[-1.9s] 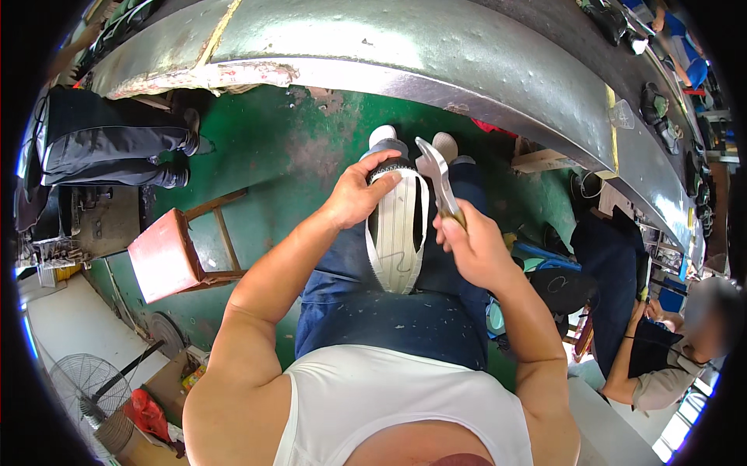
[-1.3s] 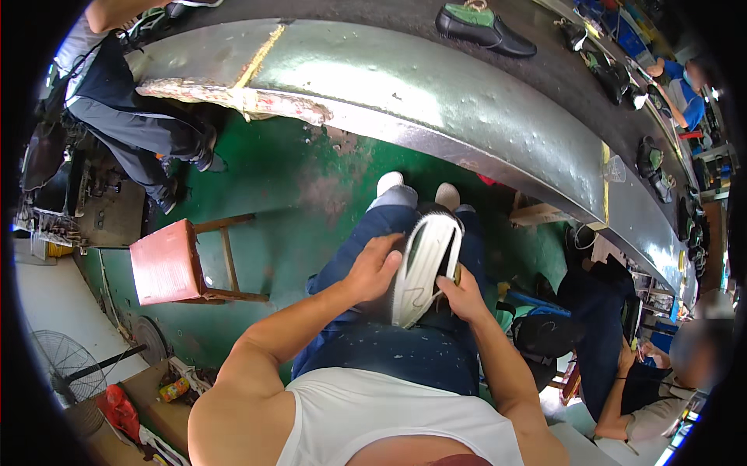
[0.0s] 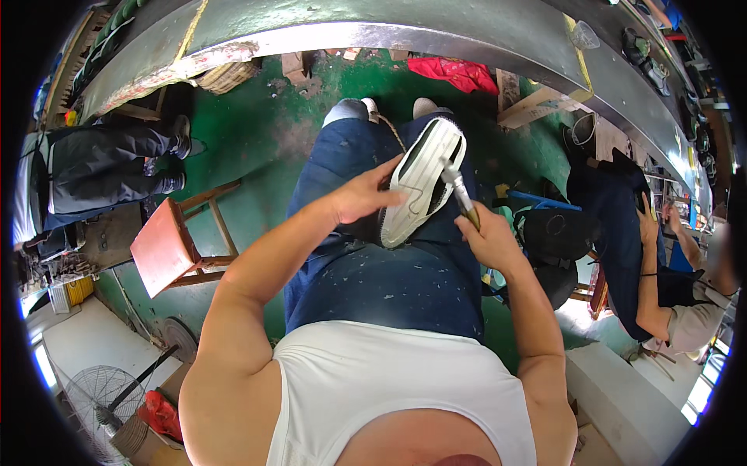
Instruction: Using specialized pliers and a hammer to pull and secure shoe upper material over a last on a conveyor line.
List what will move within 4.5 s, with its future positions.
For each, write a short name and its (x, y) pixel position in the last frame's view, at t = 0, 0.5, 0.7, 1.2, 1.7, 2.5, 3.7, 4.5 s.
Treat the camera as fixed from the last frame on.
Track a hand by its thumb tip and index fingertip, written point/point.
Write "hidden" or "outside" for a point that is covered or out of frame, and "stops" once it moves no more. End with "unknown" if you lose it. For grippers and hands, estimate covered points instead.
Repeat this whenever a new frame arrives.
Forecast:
metal lasting pliers with hammer head: (460, 193) (427, 198) (416, 202) (444, 173) (441, 149) (458, 187) (438, 164) (448, 179)
left hand: (402, 195)/(407, 167) (395, 160)/(406, 166) (385, 152)/(398, 160) (406, 169)/(409, 140) (420, 185)/(428, 148) (390, 207)/(394, 148) (398, 141)/(413, 154) (429, 143)/(422, 139)
right hand: (461, 217)/(465, 205) (452, 226)/(458, 213) (426, 226)/(433, 213) (451, 196)/(456, 182) (448, 169)/(459, 169) (453, 213)/(452, 211) (454, 193)/(464, 192) (462, 199)/(442, 204)

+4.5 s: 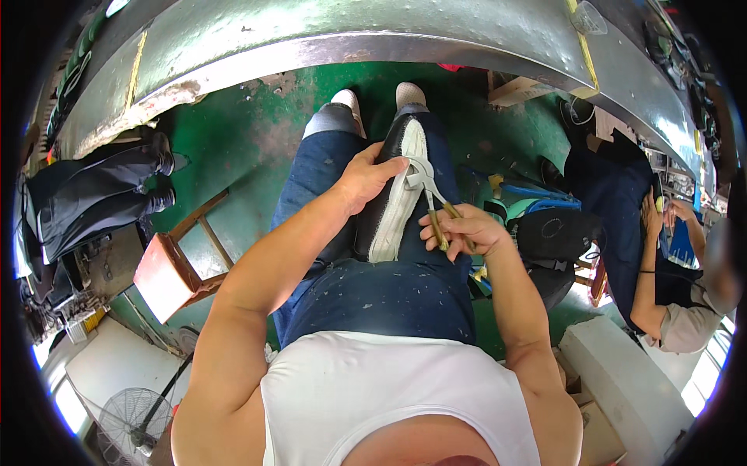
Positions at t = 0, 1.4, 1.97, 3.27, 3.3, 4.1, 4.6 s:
metal lasting pliers with hammer head: (431, 196) (414, 226) (421, 250) (457, 206) (457, 204) (465, 166) (473, 172)
black shoe on green last, white insole: (393, 190) (392, 189) (404, 189) (338, 156) (325, 146) outside outside
left hand: (407, 159)/(400, 148) (407, 171)/(398, 157) (409, 192)/(382, 143) (342, 137)/(345, 107) (331, 116)/(332, 86) outside outside
right hand: (446, 220)/(426, 222) (426, 244)/(435, 231) (436, 273)/(446, 267) (463, 220)/(446, 227) (463, 218)/(446, 226) (474, 175)/(454, 192) (468, 138)/(459, 158)

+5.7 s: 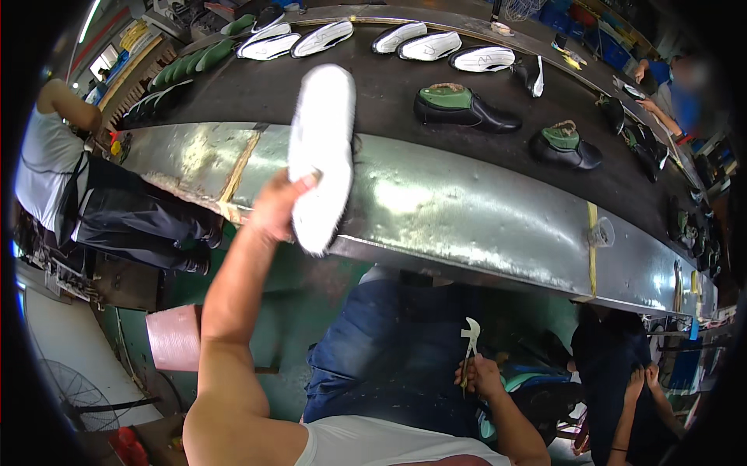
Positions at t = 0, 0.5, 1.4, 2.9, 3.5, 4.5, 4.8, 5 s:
metal lasting pliers with hammer head: (470, 346) (492, 348) (466, 362) (448, 379) (461, 384) (445, 373) (443, 367) (445, 364)
black shoe on green last, white insole: (323, 157) (438, 368) (439, 393) (413, 386) (421, 383) (418, 376) (410, 372) (410, 373)
left hand: (311, 179)/(314, 163) (425, 385)/(430, 344) (465, 379)/(478, 334) (423, 368)/(431, 328) (435, 386)/(454, 342) (426, 363)/(436, 316) (413, 340)/(418, 311) (414, 340)/(420, 313)
right hand: (480, 354)/(462, 365) (454, 366)/(467, 359) (480, 377)/(487, 354) (446, 405)/(440, 398) (467, 412)/(463, 405) (440, 393)/(434, 391) (441, 391)/(434, 386) (443, 389)/(438, 386)

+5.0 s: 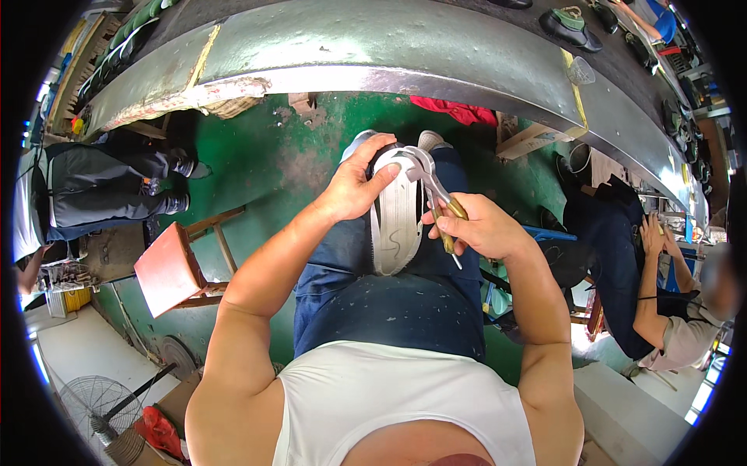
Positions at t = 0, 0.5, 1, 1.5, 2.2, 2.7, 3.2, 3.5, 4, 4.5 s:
metal lasting pliers with hammer head: (433, 189) (421, 192) (430, 170) (429, 175) (464, 220) (422, 236) (442, 209) (456, 215) (462, 177) (442, 206)
black shoe on green last, white insole: (397, 210) (391, 208) (393, 205) (395, 200) (420, 210) stops
left hand: (393, 168)/(394, 139) (383, 170)/(390, 142) (387, 160)/(387, 139) (380, 188)/(380, 159) (398, 240)/(411, 197) (396, 204)/(401, 200) (406, 207)/(406, 185) (418, 218)/(430, 190) (421, 219)/(430, 187) (410, 228)/(393, 197)
right hand: (438, 220)/(431, 220) (429, 219)/(433, 206) (434, 212)/(436, 212) (409, 205)/(430, 195) (468, 249)/(469, 238) (443, 261)/(447, 251) (459, 232)/(463, 217) (463, 237)/(469, 235) (469, 203)/(476, 206) (443, 229)/(454, 229)

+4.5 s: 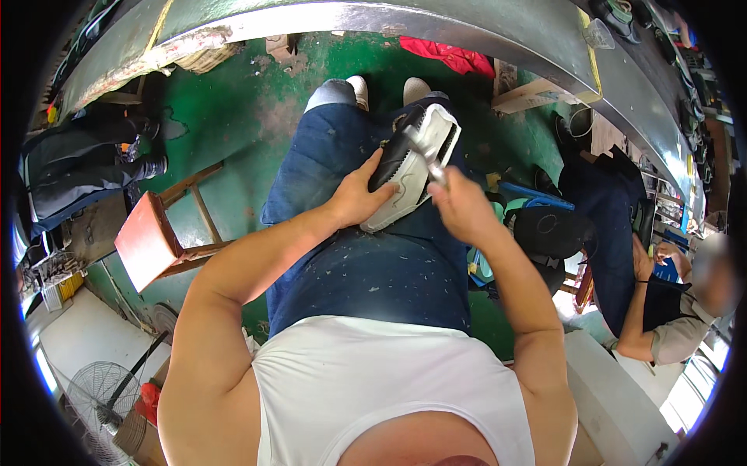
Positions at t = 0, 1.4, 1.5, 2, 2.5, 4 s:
metal lasting pliers with hammer head: (430, 163) (433, 163) (437, 160) (419, 164) (421, 169) (404, 199)
left hand: (393, 186)/(374, 150) (404, 149)/(391, 155) (406, 148)/(393, 155) (405, 130)/(404, 112) (402, 140)/(411, 111) (408, 145)/(407, 129)
right hand: (430, 189)/(442, 189) (451, 191)/(457, 167) (454, 191)/(465, 179) (419, 191)/(423, 189) (415, 189)/(413, 191) (415, 223)/(425, 204)

